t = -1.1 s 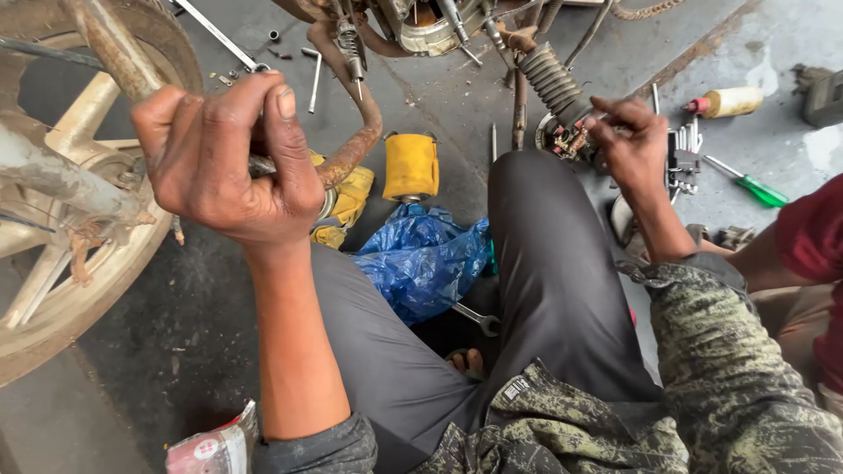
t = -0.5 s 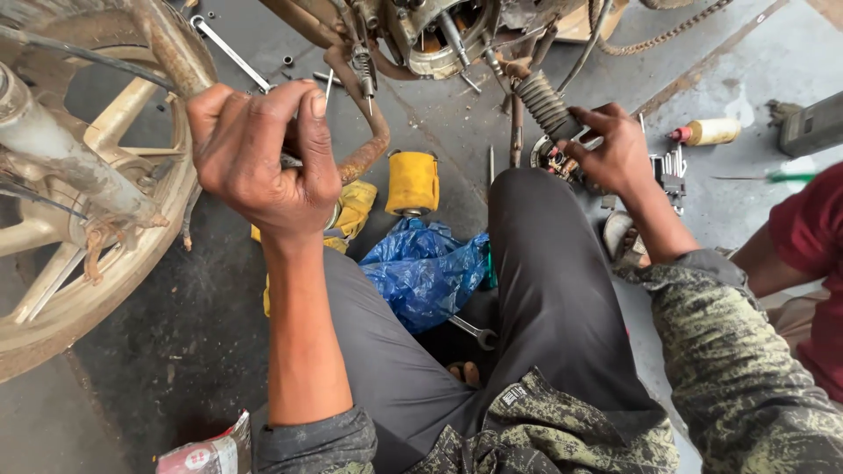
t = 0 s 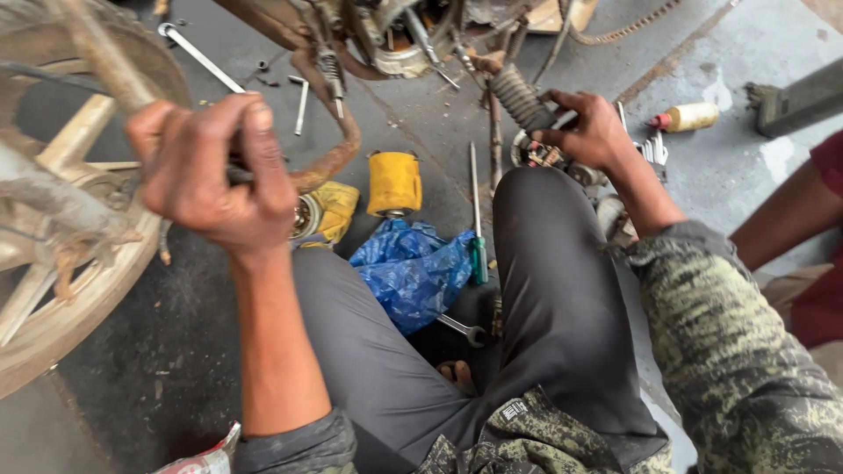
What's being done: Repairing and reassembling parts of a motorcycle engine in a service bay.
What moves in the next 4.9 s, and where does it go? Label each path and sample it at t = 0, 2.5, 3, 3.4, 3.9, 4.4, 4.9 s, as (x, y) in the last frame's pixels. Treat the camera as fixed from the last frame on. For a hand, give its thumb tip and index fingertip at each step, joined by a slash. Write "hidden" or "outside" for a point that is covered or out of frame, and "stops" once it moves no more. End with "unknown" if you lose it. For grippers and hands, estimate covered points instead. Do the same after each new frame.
round stator plate with coils: (539, 150) (582, 197) (573, 207) (574, 209) (576, 206) (582, 202) (585, 199)
left hand: (251, 103)/(252, 99) (468, 157)/(456, 146) (595, 225)/(607, 154) (592, 231)/(607, 174) (586, 237)/(603, 192) (583, 241)/(604, 198) (585, 217)/(582, 165)
right hand: (536, 138)/(544, 97) (609, 200)/(586, 185) (601, 209)/(578, 194) (598, 212)/(577, 192) (598, 218)/(583, 190) (606, 211)/(589, 185) (614, 203)/(589, 182)

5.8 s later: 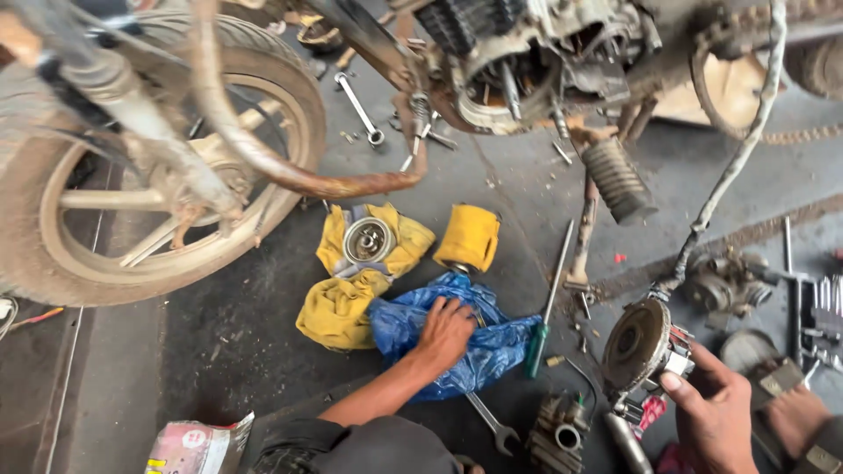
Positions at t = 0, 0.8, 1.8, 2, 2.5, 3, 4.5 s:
round stator plate with coils: (647, 346) (614, 273) (601, 351) (607, 356) (617, 349) (621, 335) (613, 340)
left hand: (462, 334)/(468, 329) (489, 244)/(498, 232) (546, 237)/(552, 233) (549, 237)/(555, 232) (555, 238)/(559, 234) (560, 236)/(568, 226) (541, 227)/(542, 230)
right hand: (665, 380)/(666, 337) (641, 275)/(632, 258) (595, 384)/(601, 344) (610, 393)/(617, 354) (613, 385)/(628, 350) (626, 358)/(643, 334) (606, 362)/(627, 341)

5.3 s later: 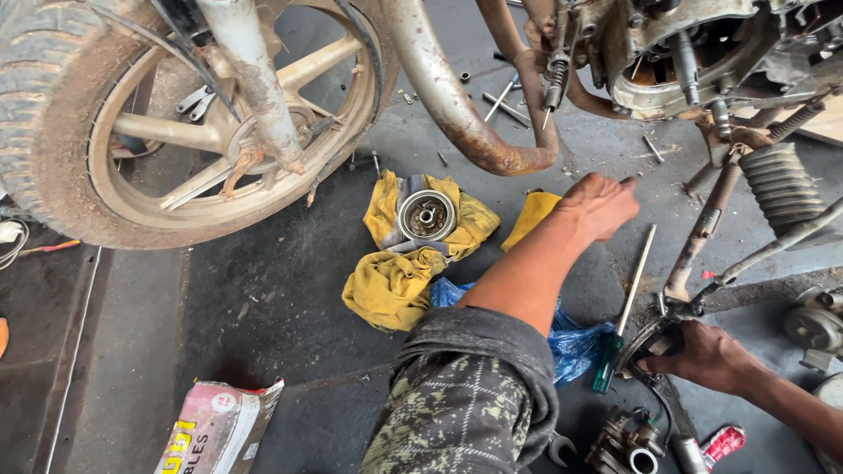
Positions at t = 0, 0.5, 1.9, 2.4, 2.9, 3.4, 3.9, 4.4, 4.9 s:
round stator plate with coils: (651, 344) (647, 342) (645, 347) (626, 353) (619, 355) (636, 358) (637, 364) (641, 362) (645, 362)
left hand: (594, 209)/(604, 204) (615, 169)/(643, 157) (606, 167)/(625, 159) (588, 190)/(626, 171) (593, 176)/(631, 156) (569, 173)/(585, 156) (525, 164)/(539, 150) (518, 179)/(538, 164) (582, 224)/(607, 215)
right hand: (644, 366)/(669, 345) (642, 365)/(664, 342) (640, 369)/(667, 357) (622, 378)/(636, 359) (623, 382)/(637, 366) (644, 386)/(672, 383) (648, 390)/(673, 380) (649, 386)/(677, 381) (652, 385)/(676, 371)

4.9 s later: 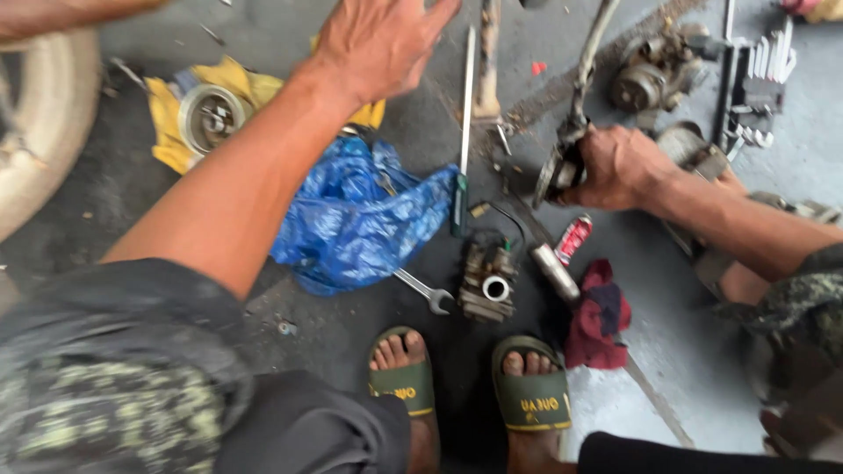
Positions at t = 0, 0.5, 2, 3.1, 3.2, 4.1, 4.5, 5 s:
round stator plate with coils: (558, 171) (557, 171) (548, 83) stops
small red and white sealant tube: (573, 238) (573, 238) (513, 148) (514, 148) (517, 153) (526, 135) (517, 112) (520, 106)
left hand: (417, 35)/(444, 5) (399, 222)/(397, 223) (497, 161)/(497, 162) (501, 176)/(511, 172) (505, 177)/(514, 169) (510, 149)/(505, 135) (495, 112)/(500, 85) (491, 95)/(506, 79)
right hand: (563, 198)/(590, 170) (563, 193)/(596, 142) (516, 175)/(531, 132) (533, 164)/(557, 113) (525, 167)/(553, 113) (518, 141)/(565, 107) (511, 103)/(576, 58) (512, 88)/(597, 47)

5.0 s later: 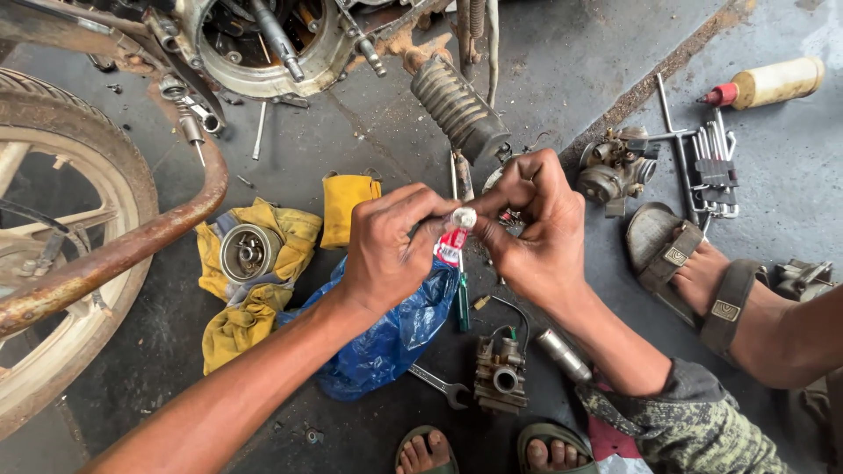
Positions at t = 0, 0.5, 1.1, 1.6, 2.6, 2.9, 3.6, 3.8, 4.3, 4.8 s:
small red and white sealant tube: (453, 237) (415, 251) (291, 235) (282, 209) (298, 219) (304, 220) (291, 212) (269, 210) (229, 213) (231, 155)
left hand: (447, 221)/(454, 211) (411, 230)/(405, 219) (265, 216)/(257, 214) (246, 196)/(245, 197) (274, 202)/(268, 201) (283, 198)/(276, 208) (268, 192)/(260, 204) (247, 187)/(236, 202) (198, 189)/(184, 205) (208, 132)/(190, 148)
right hand: (463, 213)/(509, 184) (434, 217)/(473, 196) (318, 193)/(336, 163) (308, 182)/(328, 147) (312, 163)/(281, 97) (313, 157)/(293, 74) (300, 163)/(290, 72) (297, 159)/(288, 73) (290, 151)/(276, 73) (287, 135)/(281, 60)

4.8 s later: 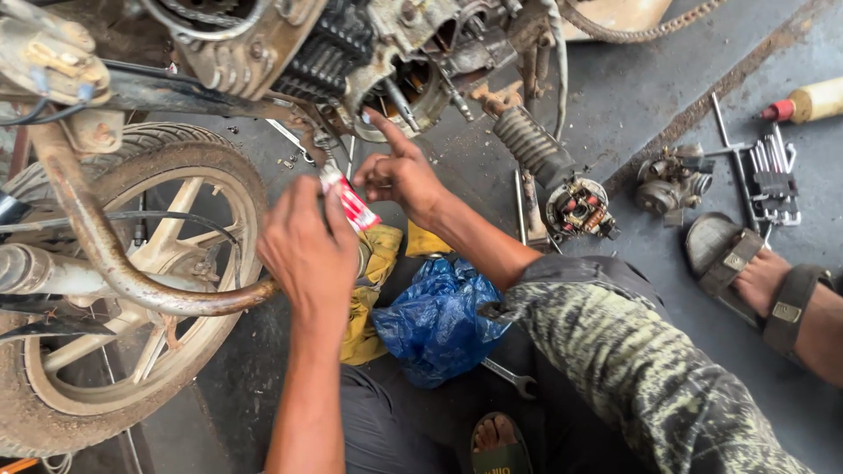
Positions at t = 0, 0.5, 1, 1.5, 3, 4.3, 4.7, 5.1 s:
small red and white sealant tube: (349, 200) (305, 35) (338, 3) (377, 53) (393, 39) (406, 157) (389, 182) (369, 183)
left hand: (335, 184)/(322, 197) (276, 55)/(290, 41) (308, 40)/outside (347, 66)/(373, 47) (367, 57)/(396, 36) (413, 136)/(418, 121) (385, 163)/(379, 154) (369, 168)/(379, 162)
right hand: (374, 176)/(366, 115) (381, 162)/(369, 107) (393, 138)/(372, 87) (390, 136)/(374, 81) (383, 138)/(379, 81) (442, 101)/(418, 35) (409, 133)/(403, 48) (436, 184)/(395, 126)

